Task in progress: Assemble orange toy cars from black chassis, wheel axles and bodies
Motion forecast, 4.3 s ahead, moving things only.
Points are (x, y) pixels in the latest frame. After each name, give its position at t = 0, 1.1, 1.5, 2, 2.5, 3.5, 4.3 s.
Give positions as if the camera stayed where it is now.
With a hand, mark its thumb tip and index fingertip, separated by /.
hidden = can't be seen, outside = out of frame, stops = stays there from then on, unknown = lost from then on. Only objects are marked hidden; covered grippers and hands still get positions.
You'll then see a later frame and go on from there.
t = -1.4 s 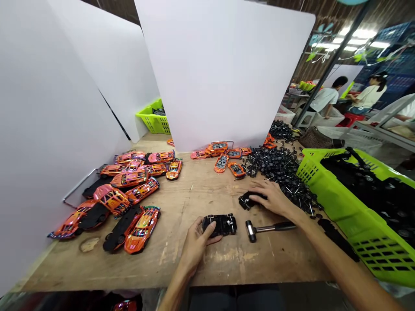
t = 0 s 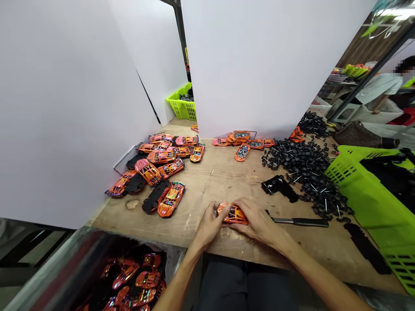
black car chassis: (232, 220) (255, 237) (257, 240) (265, 239) (260, 229) (269, 240) (254, 231)
orange toy car body: (233, 213) (253, 242) (256, 245) (262, 243) (257, 234) (266, 231) (245, 245)
small mallet with black handle: (295, 221) (295, 221) (295, 221) (295, 221) (295, 221) (295, 221) (303, 226)
left hand: (230, 204)/(227, 208) (251, 249)/(252, 236) (256, 245)/(255, 242) (267, 251)/(259, 247) (269, 238)/(259, 228) (262, 245)/(263, 231) (262, 227)/(245, 222)
right hand: (231, 225)/(230, 209) (263, 245)/(262, 236) (264, 245)/(262, 239) (267, 245)/(268, 237) (270, 240)/(266, 230) (280, 214)/(268, 216) (300, 228)/(289, 214)

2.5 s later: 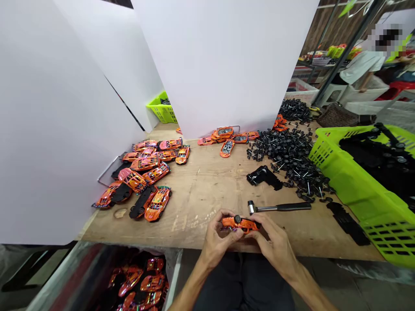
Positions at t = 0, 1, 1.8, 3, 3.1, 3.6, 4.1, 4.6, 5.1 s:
black car chassis: (239, 219) (248, 229) (237, 222) (236, 221) (236, 221) (240, 228) (240, 225) (246, 210) (263, 223)
orange toy car body: (239, 225) (247, 221) (229, 236) (229, 236) (235, 238) (240, 221) (240, 219) (243, 201) (263, 217)
small mallet with black handle: (279, 207) (279, 207) (280, 211) (289, 220) (289, 219) (288, 213) stops
left hand: (245, 226)/(239, 219) (243, 234)/(244, 221) (244, 217)/(229, 214) (240, 215)/(229, 214) (241, 218)/(235, 211) (234, 228)/(234, 216) (234, 225)/(234, 218) (242, 219)/(234, 202) (258, 231)/(264, 218)
right hand: (250, 228)/(246, 219) (255, 203)/(248, 206) (277, 213)/(266, 201) (282, 221)/(272, 211) (281, 214)/(274, 208) (251, 227)/(249, 219) (251, 223)/(252, 215) (255, 213)/(252, 204) (249, 225)/(238, 218)

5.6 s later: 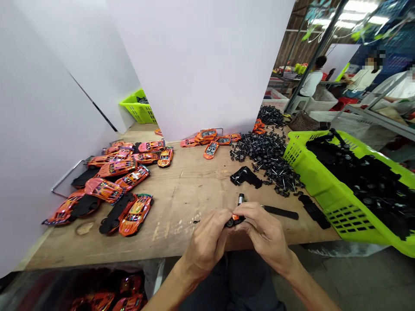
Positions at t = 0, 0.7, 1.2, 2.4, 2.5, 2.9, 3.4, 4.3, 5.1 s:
black car chassis: (235, 222) (228, 222) (231, 233) (232, 285) (230, 280) (227, 227) (220, 219) (131, 178) (125, 184)
orange toy car body: (235, 218) (229, 217) (226, 233) (225, 285) (223, 282) (224, 220) (220, 212) (117, 170) hidden
left hand: (225, 226)/(236, 217) (219, 224)/(228, 215) (230, 219)/(242, 218) (236, 260)/(244, 240) (235, 255)/(248, 246) (232, 238)/(228, 209) (218, 220)/(218, 206) (135, 167)/(119, 161) (214, 149)/(203, 147)
right hand: (241, 220)/(233, 214) (237, 221)/(232, 213) (243, 216)/(237, 220) (240, 258)/(236, 267) (240, 254)/(236, 263) (242, 214)/(233, 214) (237, 214)/(233, 210) (241, 208)/(237, 200) (252, 175)/(255, 167)

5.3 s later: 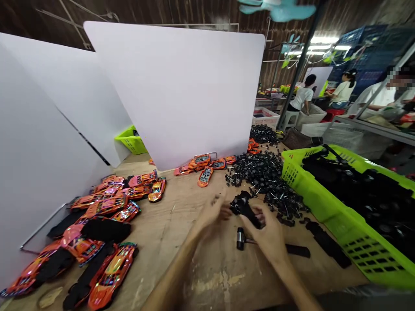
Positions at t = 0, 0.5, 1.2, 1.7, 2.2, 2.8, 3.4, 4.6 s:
black car chassis: (250, 213) (207, 254) (209, 243) (203, 247) (196, 255) (202, 254) (206, 259) (221, 259)
orange and pink toy car body: (206, 176) (206, 176) (206, 176) (206, 176) (206, 209) (215, 242) (208, 249) (221, 264)
wheel axle with black wheels: hidden hidden (201, 245) (189, 245) (180, 256) hidden hidden hidden
left hand: (224, 191)/(222, 197) (213, 261)/(211, 249) (202, 248)/(205, 239) (195, 242)/(197, 240) (182, 250)/(186, 251) (188, 234)/(204, 242) (198, 245)/(196, 251) (221, 273)/(223, 262)
right hand: (241, 217)/(248, 208) (262, 207)/(262, 208) (200, 255)/(201, 225) (209, 185)/(200, 181) (202, 200)/(203, 202) (213, 259)/(206, 235) (206, 266)/(201, 245) (220, 261)/(223, 257)

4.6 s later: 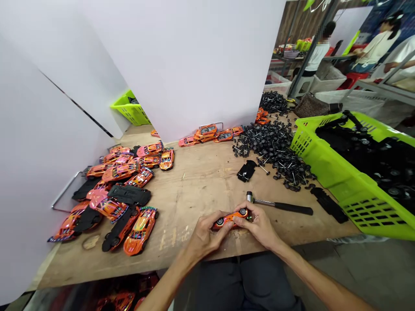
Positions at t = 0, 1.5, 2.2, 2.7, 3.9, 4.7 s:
black car chassis: (231, 216) (229, 210) (235, 213) (234, 214) (223, 214) (222, 215)
orange and pink toy car body: (231, 220) (229, 216) (234, 220) (228, 216) (215, 227) (214, 229)
small mallet with black handle: (278, 205) (278, 205) (278, 205) (278, 205) (263, 216) (270, 217)
left hand: (235, 226)/(235, 218) (230, 216)/(226, 211) (229, 221)/(234, 217) (235, 233)/(232, 226) (230, 211)/(216, 208) (232, 211)/(216, 212)
right hand: (233, 218)/(235, 214) (243, 215)/(234, 210) (239, 216)/(235, 214) (257, 192)/(256, 186) (255, 210)/(243, 200) (259, 213)/(247, 205)

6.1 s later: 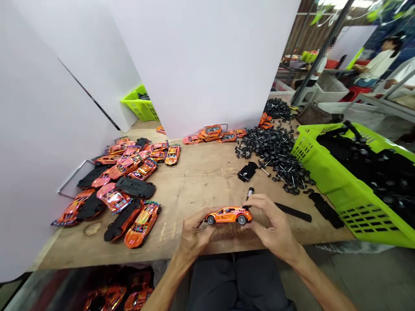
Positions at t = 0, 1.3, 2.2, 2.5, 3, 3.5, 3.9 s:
black car chassis: (248, 172) (248, 172) (248, 172) (248, 172) (232, 182) (226, 194) (221, 205)
black car chassis: (228, 221) (223, 210) hidden hidden hidden hidden hidden
orange and pink toy car body: (228, 215) (223, 216) (101, 167) stops
orange toy car body: (212, 130) (212, 130) (212, 130) (217, 133) (219, 138) stops
left hand: (218, 222)/(223, 213) (234, 224)/(231, 211) (199, 138)/(197, 129) (215, 143)/(216, 133) (237, 173)/(231, 173) (219, 185)/(217, 190) (223, 197)/(216, 202)
right hand: (246, 218)/(243, 207) (235, 216)/(232, 202) (253, 185)/(250, 178) (252, 179)/(249, 172) (241, 189)/(238, 184) (239, 184)/(238, 186) (214, 218)/(214, 193)

